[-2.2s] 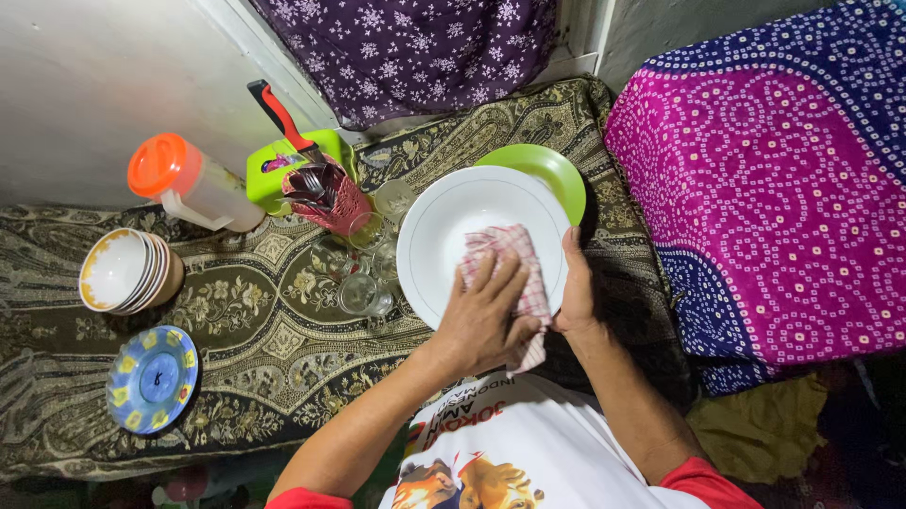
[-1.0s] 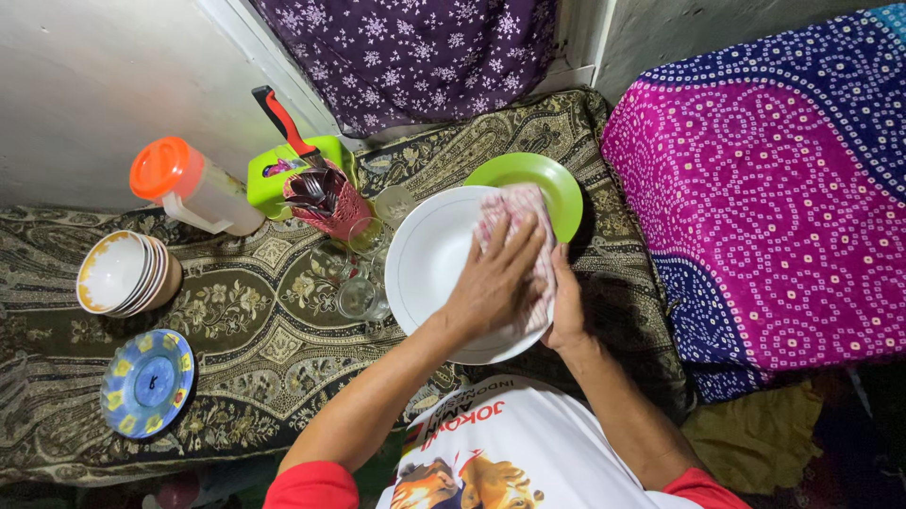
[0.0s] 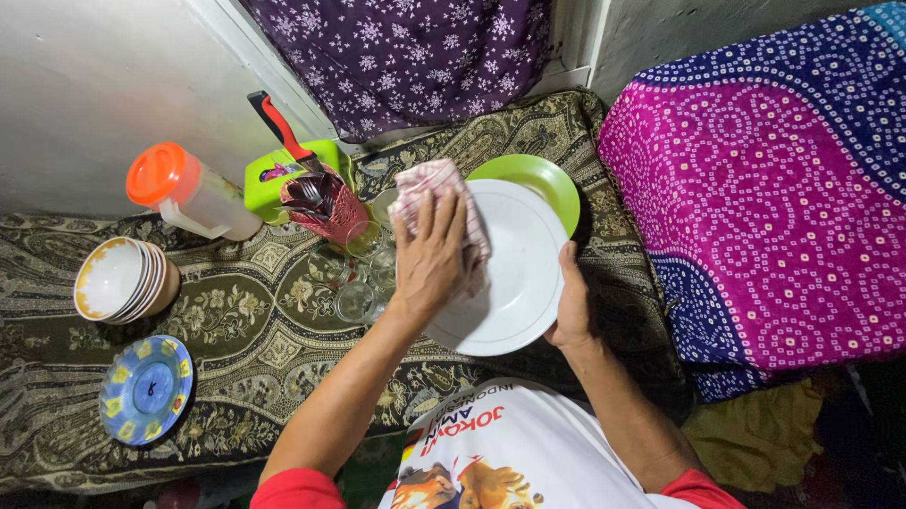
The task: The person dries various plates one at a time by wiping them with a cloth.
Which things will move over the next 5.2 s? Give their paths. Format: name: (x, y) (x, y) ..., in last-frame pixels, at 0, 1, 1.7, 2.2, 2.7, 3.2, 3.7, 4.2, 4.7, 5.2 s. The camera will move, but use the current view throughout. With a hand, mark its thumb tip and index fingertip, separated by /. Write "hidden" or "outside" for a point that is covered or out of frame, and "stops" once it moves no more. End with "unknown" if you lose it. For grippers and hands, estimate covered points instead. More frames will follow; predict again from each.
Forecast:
red and white checked cloth: (440, 223) (500, 267) (482, 269) (511, 245) (536, 280) (452, 218) (510, 295) (478, 247) (451, 243) (540, 298)
left hand: (475, 243)/(462, 193) (527, 299)/(520, 243) (499, 305)/(502, 252) (535, 276)/(544, 218) (558, 311)/(568, 249) (470, 260)/(473, 196) (536, 324)/(538, 279) (500, 263)/(498, 216) (464, 281)/(480, 235) (562, 333)/(572, 271)
right hand: (572, 243)/(531, 228) (571, 244)/(530, 226) (582, 240)/(538, 227) (571, 251)/(531, 229) (584, 247)/(545, 235) (581, 249)/(542, 231) (589, 243)/(544, 225) (574, 248)/(534, 232) (590, 245)/(549, 223) (596, 241)/(544, 236)

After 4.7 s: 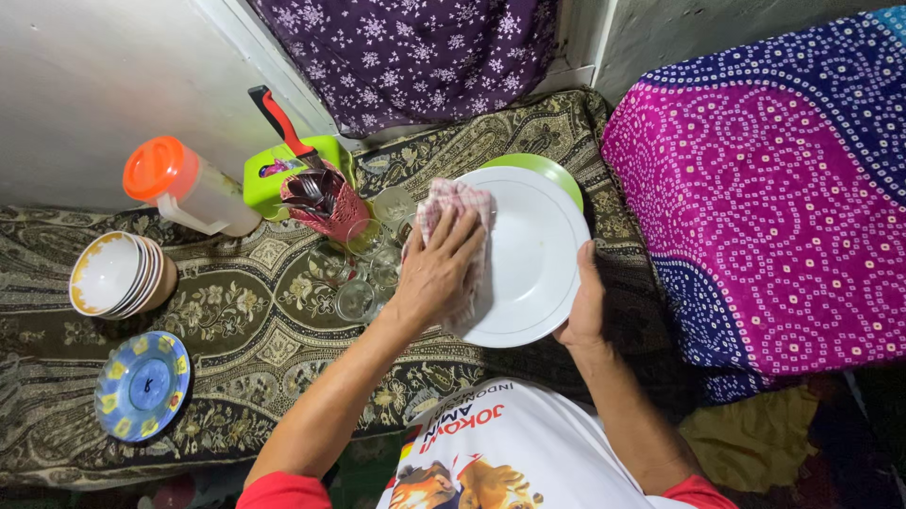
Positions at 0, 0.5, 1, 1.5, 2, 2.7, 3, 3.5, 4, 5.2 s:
white deep plate: (503, 257) (496, 255) (482, 270) (499, 253) (502, 257) (496, 261) (510, 256) (499, 258) (509, 253) (485, 266)
red and white checked cloth: (452, 240) (542, 296) (499, 226) (510, 274) (478, 271) (465, 221) (435, 259) (414, 253) (493, 287) (485, 298)
left hand: (464, 278)/(480, 232) (564, 331)/(574, 270) (522, 250)/(532, 197) (508, 322)/(530, 258) (493, 309)/(499, 250) (488, 253)/(499, 199) (459, 289)/(464, 241) (444, 278)/(439, 229) (510, 325)/(513, 269) (403, 260)/(436, 256)
right hand: (592, 244)/(551, 221) (597, 240)/(545, 234) (575, 248)/(533, 225) (592, 240)/(544, 223) (596, 242)/(549, 222) (589, 245)/(546, 226) (599, 243)/(557, 220) (584, 246)/(546, 225) (603, 242)/(558, 220) (579, 238)/(538, 227)

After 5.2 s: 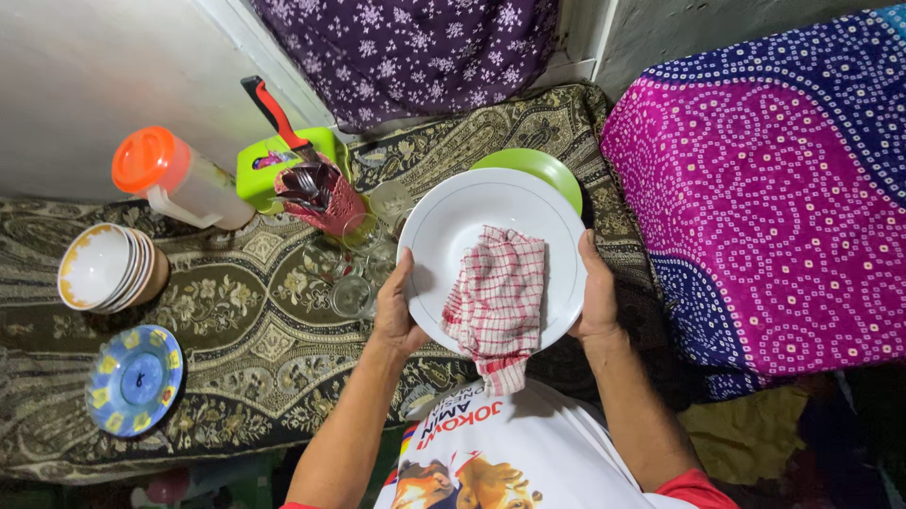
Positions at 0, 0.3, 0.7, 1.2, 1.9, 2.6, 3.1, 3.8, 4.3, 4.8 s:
white deep plate: (493, 262) (481, 256) (497, 272) (492, 270) (467, 261) (486, 265) (476, 261) (474, 258) (444, 251) (438, 276)
red and white checked cloth: (497, 301) (497, 301) (525, 237) (494, 259) (492, 287) (434, 258) (433, 276) (444, 240) (474, 260) (528, 209)
left hand: (408, 255)/(442, 250) (408, 259)/(436, 247) (426, 278)/(449, 265) (416, 279)/(444, 264) (395, 273)/(417, 253) (407, 272)/(432, 251) (398, 271)/(427, 252) (397, 275)/(421, 253) (373, 273)/(394, 250) (364, 292)/(390, 272)
right hand: (589, 234)/(546, 221) (521, 272)/(550, 228) (502, 245)/(533, 204) (477, 265)/(489, 219) (474, 295)/(478, 248) (421, 276)/(426, 223) (440, 301)/(415, 259) (435, 255)/(429, 206) (451, 287)/(447, 249) (522, 200)/(532, 170)

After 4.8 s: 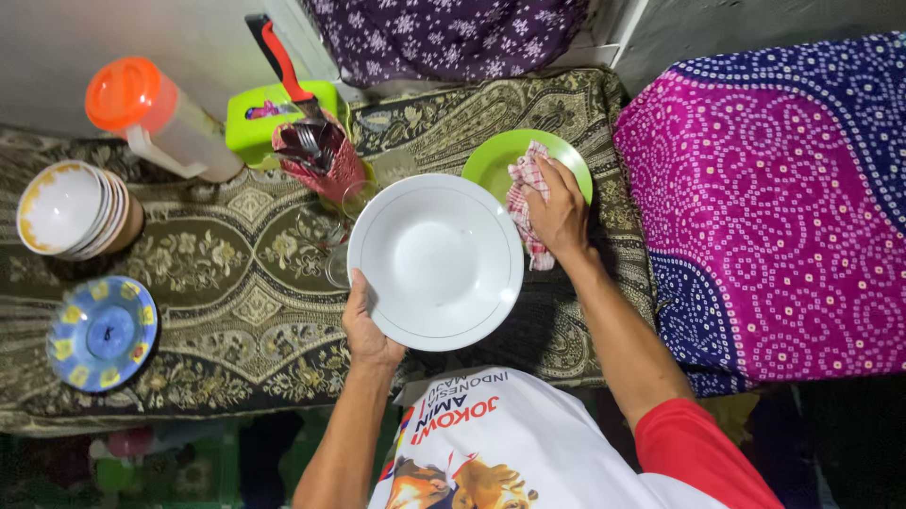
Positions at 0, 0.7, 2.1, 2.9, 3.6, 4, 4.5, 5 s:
white deep plate: (435, 262) (366, 259) (119, 352) (107, 344) (108, 333) (92, 321) stops
red and white checked cloth: (532, 201) (534, 173) stops
left hand: (355, 273)/(384, 253) (291, 285)/(328, 255) (106, 386)/(100, 379) (103, 378)/(97, 371) (99, 365)/(94, 359) (95, 351)/(67, 353) (152, 284)/(184, 263) (333, 227)/(359, 215)
right hand: (526, 190)/(540, 160) (465, 200)/(450, 196) (171, 290)/(183, 284) (146, 292)/(173, 279) (151, 284)/(176, 272) (160, 269)/(180, 258) (184, 245)/(197, 235) (378, 199)/(380, 186)

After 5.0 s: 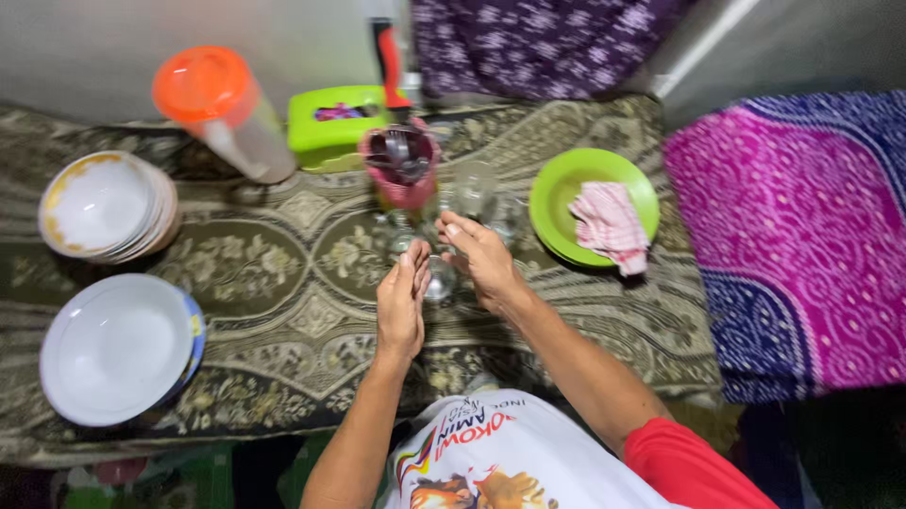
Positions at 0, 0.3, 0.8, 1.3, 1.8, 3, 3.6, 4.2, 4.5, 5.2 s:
red and white checked cloth: (610, 223) (610, 223) (587, 218) (576, 210) (582, 209) (554, 259) (613, 226) (635, 232) (571, 260) (550, 295)
green plastic plate: (595, 206) (595, 206) (595, 206) (577, 212) (585, 212) (611, 255) (605, 276) (636, 298) (606, 270) (588, 273)
left hand: (403, 260)/(419, 246) (529, 258)/(523, 243) (536, 232)/(512, 219) (525, 230)/(499, 216) (532, 236)/(505, 216) (528, 244)/(541, 231) (528, 286)/(532, 268) (550, 281)/(558, 265) (514, 269)/(522, 252) (493, 270)/(515, 262)
right hand: (453, 231)/(445, 217) (556, 223)/(551, 209) (575, 233)/(603, 193) (575, 231)/(600, 195) (583, 227)/(603, 198) (544, 284)/(547, 239) (570, 243)/(604, 198) (582, 265)/(618, 213) (554, 253)/(595, 211) (530, 308)/(537, 254)

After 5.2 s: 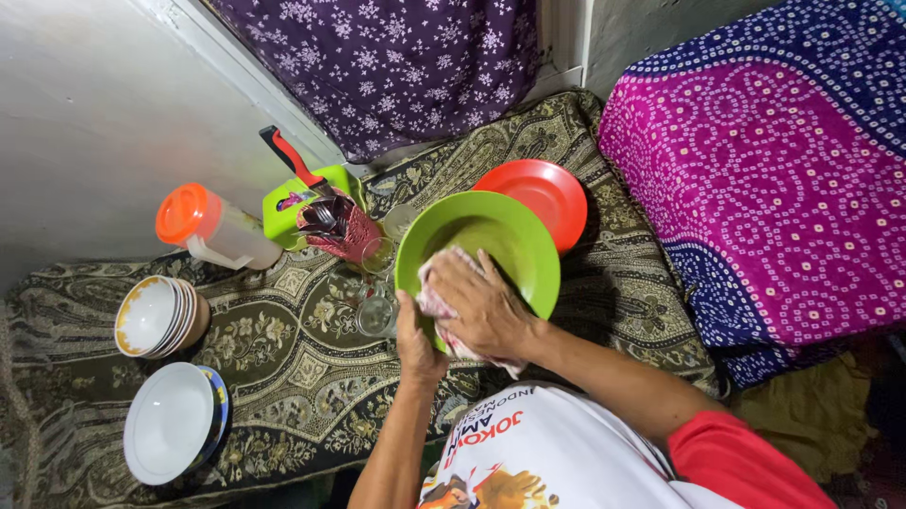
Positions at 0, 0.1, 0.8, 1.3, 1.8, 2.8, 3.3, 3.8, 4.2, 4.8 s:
red and white checked cloth: (456, 300) (463, 302) (474, 284) (468, 317) (471, 317) (477, 259) (484, 243) (463, 264) (471, 263) (463, 291)
green plastic plate: (477, 273) (467, 271) (466, 270) (461, 277) (491, 295) (484, 289) (494, 298) (508, 309) (503, 310) (483, 277)
left hand: (401, 288)/(436, 276) (388, 293)/(416, 273) (387, 286)/(417, 266) (379, 288)/(412, 267) (405, 284)/(438, 275) (405, 294)/(433, 279) (424, 310)/(444, 291) (460, 319)/(473, 299) (444, 307)/(452, 279) (408, 290)/(427, 273)
right hand: (442, 315)/(439, 266) (453, 334)/(440, 290) (476, 318)/(456, 286) (480, 346)/(446, 324) (482, 350)/(446, 326) (487, 280)/(475, 243) (459, 243)/(471, 192) (452, 291)/(442, 247) (454, 269)/(457, 229) (452, 285)/(462, 235)

